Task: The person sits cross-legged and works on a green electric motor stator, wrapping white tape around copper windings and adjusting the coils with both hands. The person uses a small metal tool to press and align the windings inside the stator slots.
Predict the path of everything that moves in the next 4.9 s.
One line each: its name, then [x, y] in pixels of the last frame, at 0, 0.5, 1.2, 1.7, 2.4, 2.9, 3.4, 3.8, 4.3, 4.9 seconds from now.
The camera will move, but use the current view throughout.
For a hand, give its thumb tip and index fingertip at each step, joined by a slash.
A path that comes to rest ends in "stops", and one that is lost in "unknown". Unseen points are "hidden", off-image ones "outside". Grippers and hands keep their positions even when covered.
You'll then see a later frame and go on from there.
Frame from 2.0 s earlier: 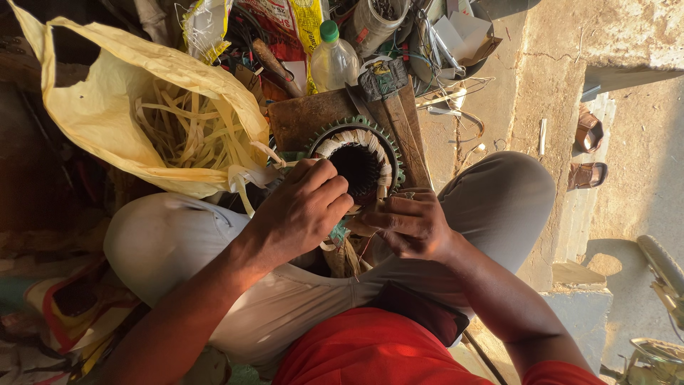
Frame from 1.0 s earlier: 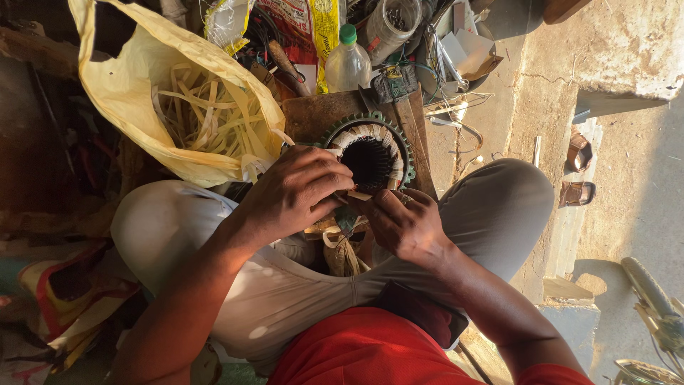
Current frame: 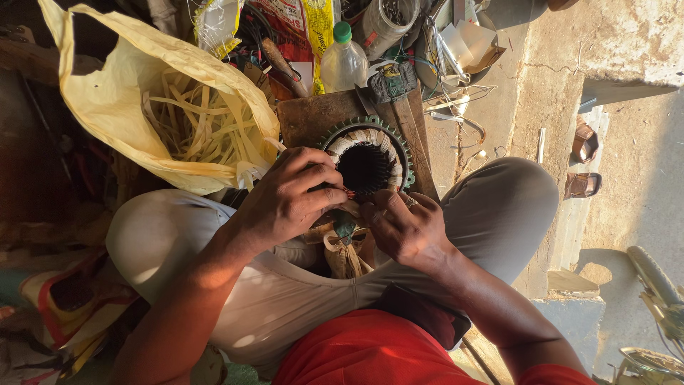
right hand: [365, 215]/[366, 206] [366, 213]/[353, 201] [354, 212]/[352, 197] [362, 214]/[352, 192] [360, 208]/[356, 196] [360, 210]/[354, 194] [345, 224]/[349, 197] [359, 209]/[353, 195] [346, 212]/[350, 197] [346, 218]/[353, 201]

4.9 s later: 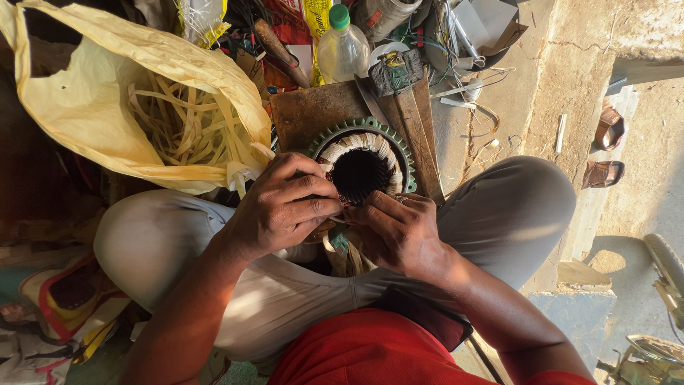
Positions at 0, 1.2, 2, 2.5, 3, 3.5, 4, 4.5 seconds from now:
left hand: [332, 210]/[339, 207] [357, 257]/[355, 240] [341, 228]/[347, 221] [342, 220]/[348, 211] [349, 235]/[351, 219] [343, 215]/[351, 214] [343, 223]/[347, 216] [343, 216]/[346, 195]
right hand: [342, 231]/[350, 215] [379, 226]/[377, 214] [376, 227]/[366, 218] [373, 221]/[369, 210] [371, 228]/[364, 219] [368, 221]/[359, 209] [361, 224]/[361, 206] [362, 230]/[355, 218]

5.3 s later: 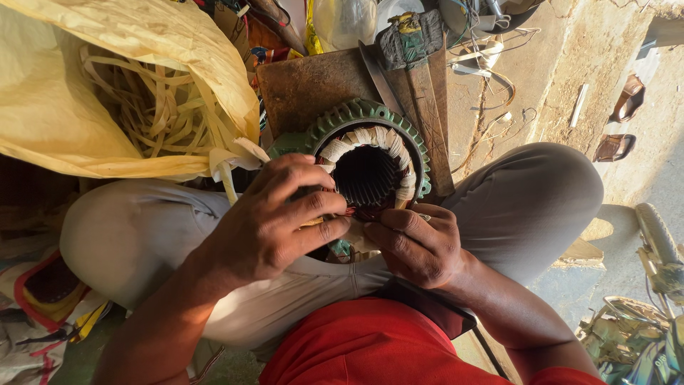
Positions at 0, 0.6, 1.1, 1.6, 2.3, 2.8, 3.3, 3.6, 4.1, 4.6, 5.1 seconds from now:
left hand: [338, 232]/[343, 223] [341, 226]/[351, 226] [345, 220]/[349, 220] [343, 216]/[345, 216] [334, 222]/[343, 218] [342, 216]/[338, 209] [360, 250]/[347, 216] [350, 231]/[351, 215] [343, 225]/[350, 217] [342, 222]/[346, 223] [343, 234]/[342, 239]
right hand: [370, 231]/[368, 226] [369, 227]/[373, 225] [368, 271]/[383, 239] [377, 248]/[381, 232] [372, 240]/[372, 230] [383, 225]/[378, 204] [380, 210]/[378, 202] [385, 223]/[383, 202] [373, 232]/[376, 211] [366, 237]/[369, 221] [365, 234]/[361, 224]

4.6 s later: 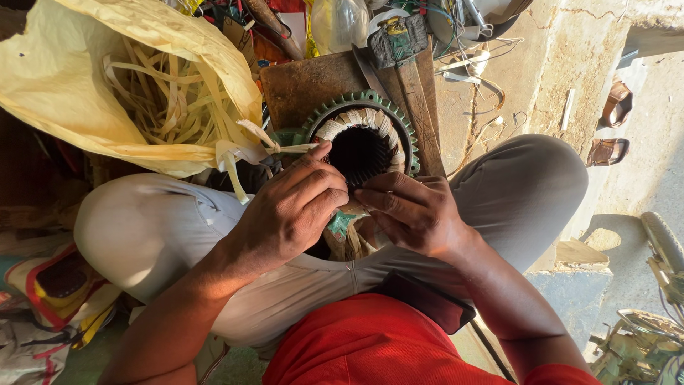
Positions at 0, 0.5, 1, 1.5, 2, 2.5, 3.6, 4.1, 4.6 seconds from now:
left hand: [338, 199]/[341, 200] [338, 208]/[337, 212] [335, 205]/[330, 207] [341, 221]/[338, 220] [348, 215]/[344, 210] [339, 205]/[342, 199] [331, 198]/[325, 203] [319, 201]/[335, 201] [324, 203]/[334, 202]

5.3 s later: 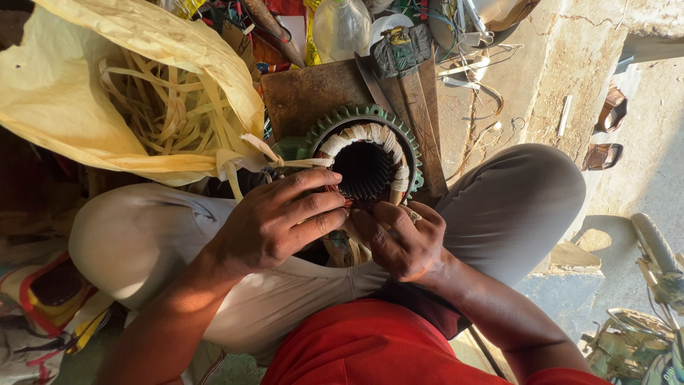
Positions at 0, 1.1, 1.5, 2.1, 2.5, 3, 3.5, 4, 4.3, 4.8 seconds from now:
left hand: [332, 224]/[340, 213] [335, 219]/[345, 211] [341, 219]/[347, 206] [339, 243]/[349, 215] [340, 221]/[350, 216] [347, 226]/[350, 216] [344, 225]/[353, 218] [345, 226]/[348, 221] [340, 224]/[346, 223] [343, 242]/[342, 214]
right hand: [346, 224]/[355, 211] [358, 220]/[357, 214] [357, 220]/[356, 211] [359, 218]/[363, 216] [374, 223]/[377, 220] [377, 232]/[365, 224] [371, 226]/[362, 221] [368, 231]/[358, 227] [366, 218]/[364, 211] [365, 225]/[364, 221]

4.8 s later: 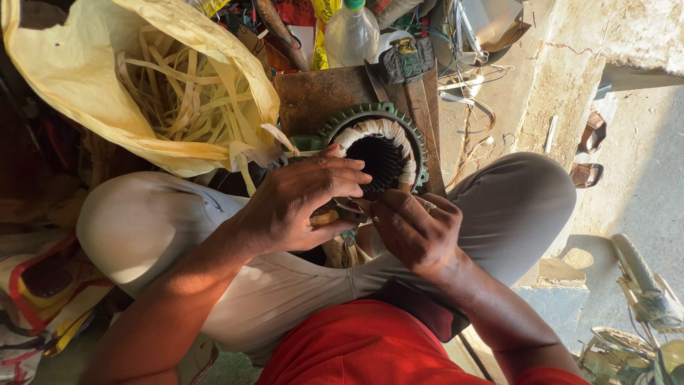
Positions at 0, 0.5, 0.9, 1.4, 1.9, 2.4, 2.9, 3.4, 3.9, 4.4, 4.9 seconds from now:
left hand: [353, 225]/[356, 194] [356, 209]/[359, 195] [350, 198]/[357, 187] [353, 224]/[351, 207] [350, 194]/[354, 192] [347, 201]/[356, 200] [345, 207]/[349, 205] [348, 207]/[351, 199] [355, 202]/[360, 194] [348, 213]/[353, 206] [349, 214]/[349, 213]
right hand: [374, 210]/[375, 204] [373, 207]/[378, 201] [366, 205]/[371, 196] [367, 199]/[376, 201] [379, 208]/[376, 195] [384, 210]/[366, 199] [383, 208]/[373, 199] [380, 221]/[374, 213] [364, 220]/[370, 216] [403, 250]/[412, 203] [414, 188]/[418, 155]

